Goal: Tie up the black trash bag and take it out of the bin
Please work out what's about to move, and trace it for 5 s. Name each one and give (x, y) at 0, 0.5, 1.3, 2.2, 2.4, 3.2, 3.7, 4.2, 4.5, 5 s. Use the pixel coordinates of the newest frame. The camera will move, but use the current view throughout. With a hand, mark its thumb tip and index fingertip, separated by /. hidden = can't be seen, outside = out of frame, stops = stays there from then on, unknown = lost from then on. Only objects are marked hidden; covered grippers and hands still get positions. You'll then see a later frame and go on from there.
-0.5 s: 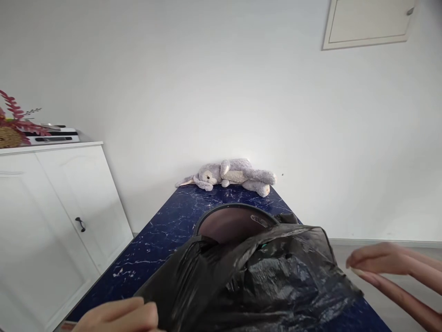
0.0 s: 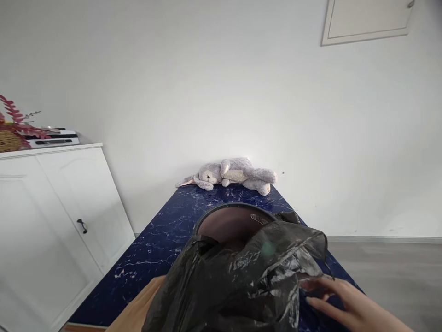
filled black trash bag: (242, 281) (243, 263) (234, 243) (224, 226) (223, 227) (231, 235) (234, 228) (234, 229) (228, 227) (227, 227)
right hand: (312, 300)/(302, 287) (286, 234)/(267, 211) (237, 180)/(241, 199) (215, 188)/(220, 200) (218, 184)/(221, 193) unknown

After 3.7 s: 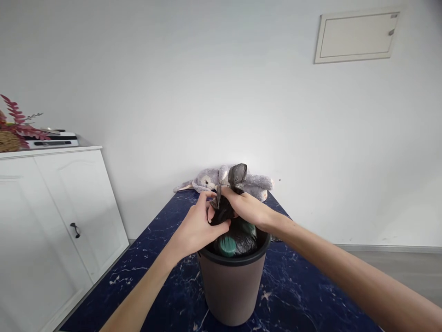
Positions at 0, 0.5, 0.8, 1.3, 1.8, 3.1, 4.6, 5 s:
filled black trash bag: (233, 232) (233, 233) (228, 232) (227, 231) (230, 233) (229, 231) (223, 236) (223, 237)
left hand: (229, 220)/(221, 203) (223, 215)/(226, 225) (206, 206)/(200, 220) (213, 202)/(210, 209) (240, 201)/(236, 189) (209, 192)/(209, 218) (215, 197)/(208, 211) (212, 200)/(214, 201)
right hand: (215, 190)/(216, 206) (238, 194)/(235, 218) (237, 183)/(239, 190) (231, 177)/(224, 190) (221, 185)/(206, 190) (242, 187)/(232, 191) (221, 203)/(232, 229) (218, 201)/(217, 217)

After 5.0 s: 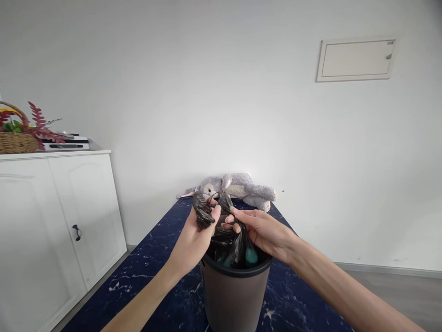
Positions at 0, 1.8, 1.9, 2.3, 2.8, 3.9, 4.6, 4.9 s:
filled black trash bag: (231, 244) (229, 244) (234, 245) (240, 237) (244, 242) (239, 247) stops
left hand: (222, 208)/(222, 209) (239, 219)/(246, 210) (228, 240)/(233, 205) (255, 246)/(240, 222) (236, 230)/(236, 226) (224, 214)/(228, 225) (236, 209)/(245, 219) (238, 210)/(234, 222)
right hand: (228, 209)/(225, 224) (213, 230)/(223, 264) (224, 211)/(222, 237) (227, 202)/(239, 228) (235, 208)/(230, 218) (256, 232)/(242, 225) (251, 217)/(245, 221) (252, 221)/(241, 225)

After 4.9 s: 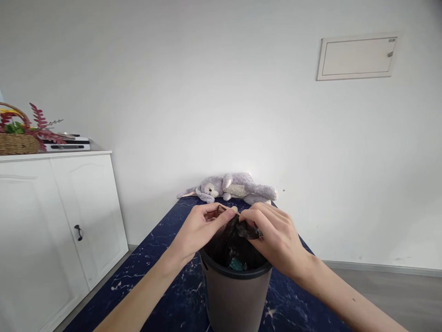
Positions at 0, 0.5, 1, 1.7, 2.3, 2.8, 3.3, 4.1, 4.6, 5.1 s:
filled black trash bag: (238, 249) (235, 249) (240, 252) (234, 252) (238, 227) (335, 191) (321, 283) (317, 292) stops
mauve trash bin with dark rim: (236, 280) (236, 280) (236, 280) (236, 280) (236, 280) (236, 280) (236, 280) (236, 280) (236, 280) (229, 268)
left hand: (238, 210)/(234, 222) (220, 208)/(213, 221) (230, 205)/(224, 215) (215, 208)/(213, 220) (179, 272)/(179, 275) (177, 287)/(179, 290) (177, 285)/(178, 289) stops
right hand: (252, 220)/(241, 225) (264, 252)/(251, 253) (252, 225)/(246, 242) (230, 249)/(228, 230) (243, 189)/(247, 194) (374, 165)/(352, 162) (357, 267)/(358, 271) (351, 288)/(352, 284) (371, 323)/(388, 314) unknown

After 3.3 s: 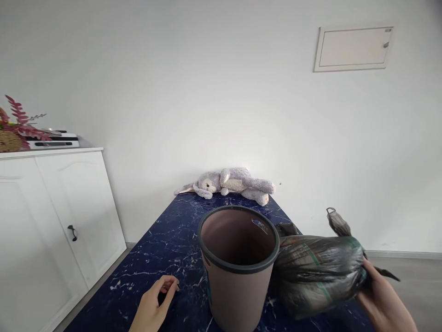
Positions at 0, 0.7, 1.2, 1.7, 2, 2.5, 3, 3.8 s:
filled black trash bag: (319, 272) (315, 281) stops
mauve trash bin with dark rim: (238, 269) (238, 269) (238, 269) (231, 261) (227, 258) (200, 247) stops
folded black trash bag: (287, 230) (287, 230) (287, 230) (287, 230) (287, 230) (287, 230) (276, 233) (260, 239)
right hand: (352, 255)/(353, 259) (346, 275)/(346, 271) (365, 307)/(381, 297) unknown

